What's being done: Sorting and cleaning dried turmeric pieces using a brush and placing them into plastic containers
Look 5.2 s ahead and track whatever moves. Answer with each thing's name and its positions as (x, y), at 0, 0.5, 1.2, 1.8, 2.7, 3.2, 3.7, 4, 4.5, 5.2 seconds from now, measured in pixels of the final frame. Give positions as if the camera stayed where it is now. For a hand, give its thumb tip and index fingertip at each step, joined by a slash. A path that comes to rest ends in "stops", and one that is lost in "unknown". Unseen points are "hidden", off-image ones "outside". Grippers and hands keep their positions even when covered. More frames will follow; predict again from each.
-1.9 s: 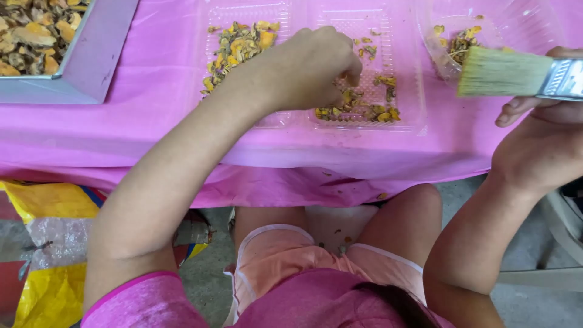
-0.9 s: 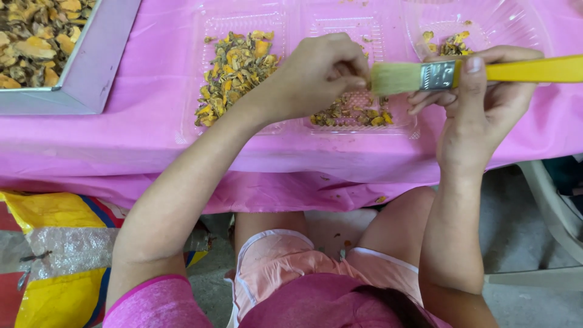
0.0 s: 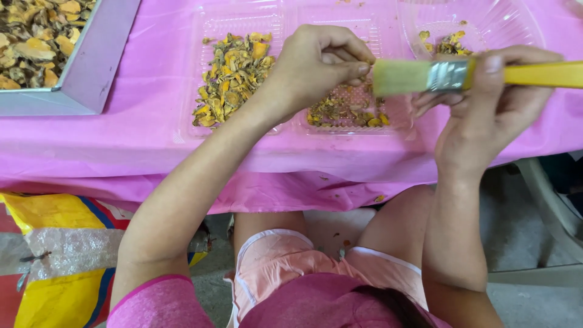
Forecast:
yellow-handled paintbrush: (483, 75) (472, 72) (579, 80) (545, 85) (513, 76) (511, 84) outside outside outside outside
small dried turmeric chip: (373, 66) (366, 41) hidden hidden hidden hidden hidden hidden hidden hidden
tiny dried turmeric bit: hidden hidden hidden hidden (397, 51) (392, 37) hidden hidden hidden hidden
left hand: (368, 71)/(372, 62) (364, 49)/(367, 39) (401, 17)/(393, 8) (353, 83)/(360, 92) (392, 55)/(395, 49) (391, 41)/(400, 39) outside (369, 29)/(366, 28) (363, 36)/(360, 33) (312, 48)/(319, 63)
right hand: (497, 59)/(504, 62) (465, 57)/(473, 60) outside/(550, 75) (563, 72)/(551, 77) (518, 62)/(518, 69) (524, 68)/(524, 73) outside outside/(567, 88) outside/(571, 96) outside/(542, 112)

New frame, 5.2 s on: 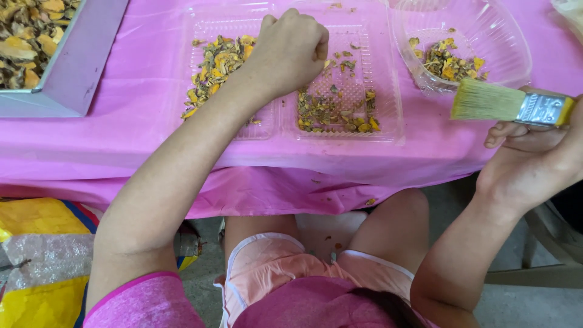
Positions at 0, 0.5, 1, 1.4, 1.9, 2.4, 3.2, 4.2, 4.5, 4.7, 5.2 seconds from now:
yellow-handled paintbrush: (569, 112) (494, 85) (477, 72) (468, 68) (469, 71) (474, 76) (483, 107) (484, 105) (482, 106) stops
thin brown turmeric sliver: hidden (356, 56) (374, 43) (368, 50) (371, 53) (369, 62) hidden hidden hidden hidden hidden
left hand: (306, 51)/(312, 66) (337, 56)/(341, 62) (363, 55)/(362, 58) (361, 56)/(361, 57) (365, 54)/(363, 57) (364, 65)/(363, 72) outside/(415, 9) (304, 126)/(326, 112) (308, 91)/(318, 108) (301, 127)/(322, 107) (303, 78)/(319, 95)
right hand: (578, 103)/(530, 118) (504, 70)/(506, 77) (485, 59)/(483, 68) (476, 54)/(474, 61) (477, 60)/(477, 68) (484, 67)/(485, 69) (487, 95)/(488, 96) (496, 95)/(488, 103) (493, 97)/(488, 101) (491, 96)/(484, 103) (490, 96)/(492, 97)

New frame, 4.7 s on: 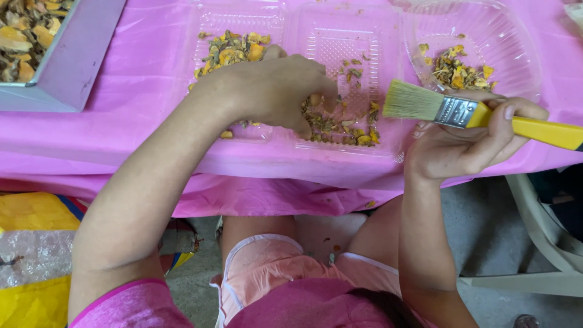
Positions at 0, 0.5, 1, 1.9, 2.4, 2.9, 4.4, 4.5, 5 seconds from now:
yellow-handled paintbrush: (494, 118) (493, 119) (494, 119) (478, 104) (477, 101) (477, 98) (469, 113) (469, 109) (466, 98)
small dried turmeric fragment: hidden hidden hidden hidden (372, 78) (374, 62) hidden hidden hidden
small brown turmeric fragment: hidden hidden hidden hidden hidden hidden hidden (354, 83) (369, 38)
left hand: (308, 132)/(330, 112) (312, 82)/(327, 100) (343, 114)/(344, 122) (339, 103)/(346, 99) (363, 81)/(368, 78) (370, 65)/(371, 60) (321, 88)/(333, 104) (342, 78)/(352, 82) (371, 48)/(369, 36)
right hand: (507, 109)/(499, 116) (506, 109)/(507, 110) (504, 112)/(503, 113) (487, 92)/(486, 97) (482, 87)/(484, 88) (479, 89)/(479, 89) (470, 102)/(473, 101) (472, 99)/(472, 97) (468, 89)/(463, 84)

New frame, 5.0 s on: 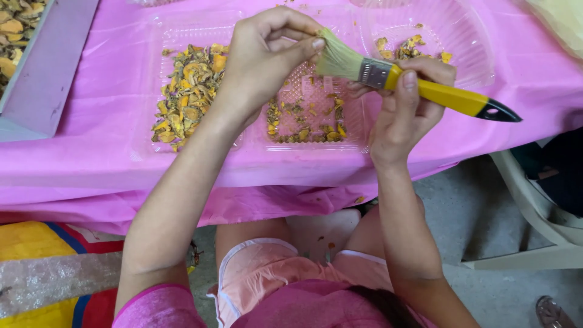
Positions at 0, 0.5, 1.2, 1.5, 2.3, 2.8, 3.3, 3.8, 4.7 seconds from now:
yellow-handled paintbrush: (414, 84) (413, 155) (406, 158) (408, 157) (405, 131) (409, 124) (418, 123) (410, 103) (417, 105)
small brown turmeric fragment: (322, 36) outside hidden hidden hidden hidden hidden hidden hidden
round brownish turmeric slice: hidden hidden hidden hidden hidden hidden (208, 92) (311, 73) (319, 85)
left hand: (326, 46)/(322, 34) outside (326, 55)/(334, 54) (298, 64)/(311, 66) (138, 149)/(141, 147) (196, 115)/(186, 94) (216, 94)/(211, 80) (315, 85)/(321, 57) (316, 89)/(324, 67)
right hand: (414, 75)/(411, 71) (423, 152)/(424, 145) (411, 162)/(414, 157) (413, 157)/(415, 152) (408, 125)/(410, 126) (410, 114)/(412, 112) (419, 112)/(421, 112) (408, 96)/(416, 90) (416, 94)/(426, 88)

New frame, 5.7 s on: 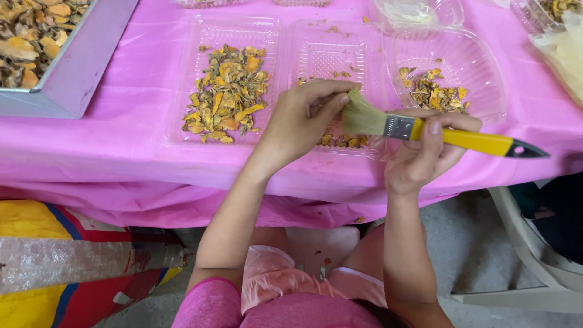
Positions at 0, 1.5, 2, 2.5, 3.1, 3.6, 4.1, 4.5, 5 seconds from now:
yellow-handled paintbrush: (439, 133) (444, 129) (445, 136) (451, 133) (445, 132) (440, 133) stops
round brownish turmeric slice: (353, 93) (356, 101) (356, 97) (313, 88) stops
left hand: (344, 98)/(356, 86) (354, 111)/(361, 81) (343, 111)/(363, 84) (297, 81)/(306, 64) (212, 120)/(215, 104) (219, 115)/(225, 104) (220, 122)/(231, 114) (218, 119)/(224, 116) (209, 115)/(219, 112)
right hand: (440, 122)/(441, 123) (446, 127)/(447, 123) (445, 123)/(442, 127) (453, 123)/(453, 129) (447, 124)/(456, 122) (443, 123)/(449, 125) (443, 122)/(445, 124) (443, 125)/(449, 124) (441, 126)/(448, 124)

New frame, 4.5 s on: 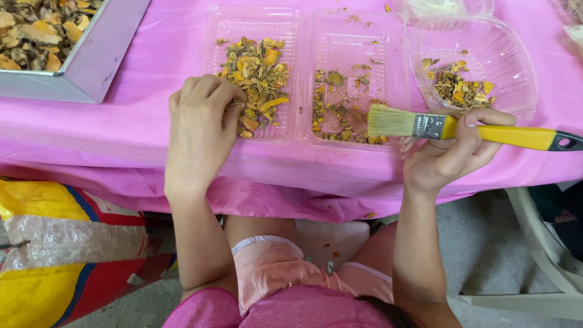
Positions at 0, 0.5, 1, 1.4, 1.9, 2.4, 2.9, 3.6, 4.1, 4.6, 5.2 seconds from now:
yellow-handled paintbrush: (468, 130) (467, 129) (460, 136) (465, 127) (462, 126) (460, 125) (475, 124) (466, 127) (482, 124) stops
long orange turmeric sliver: hidden hidden (349, 96) (370, 96) (372, 94) (371, 94) (369, 108) (373, 95) (373, 100) stops
left hand: (236, 108)/(242, 105) (228, 104)/(238, 101) (334, 104)/(342, 94) (358, 108)/(368, 96) (356, 107)/(367, 97) (354, 109)/(366, 99) (355, 114)/(372, 102) (355, 114)/(371, 99) (341, 85)/(363, 60) (364, 109)/(374, 92) (372, 121)/(377, 107)
right hand: (472, 121)/(479, 120) (470, 122)/(478, 120) (464, 125)/(466, 120) (468, 117)/(467, 118) (464, 115)/(465, 117) (462, 112)/(460, 116) (478, 116)/(479, 112) (471, 115)/(464, 117) (489, 113)/(487, 112) stops

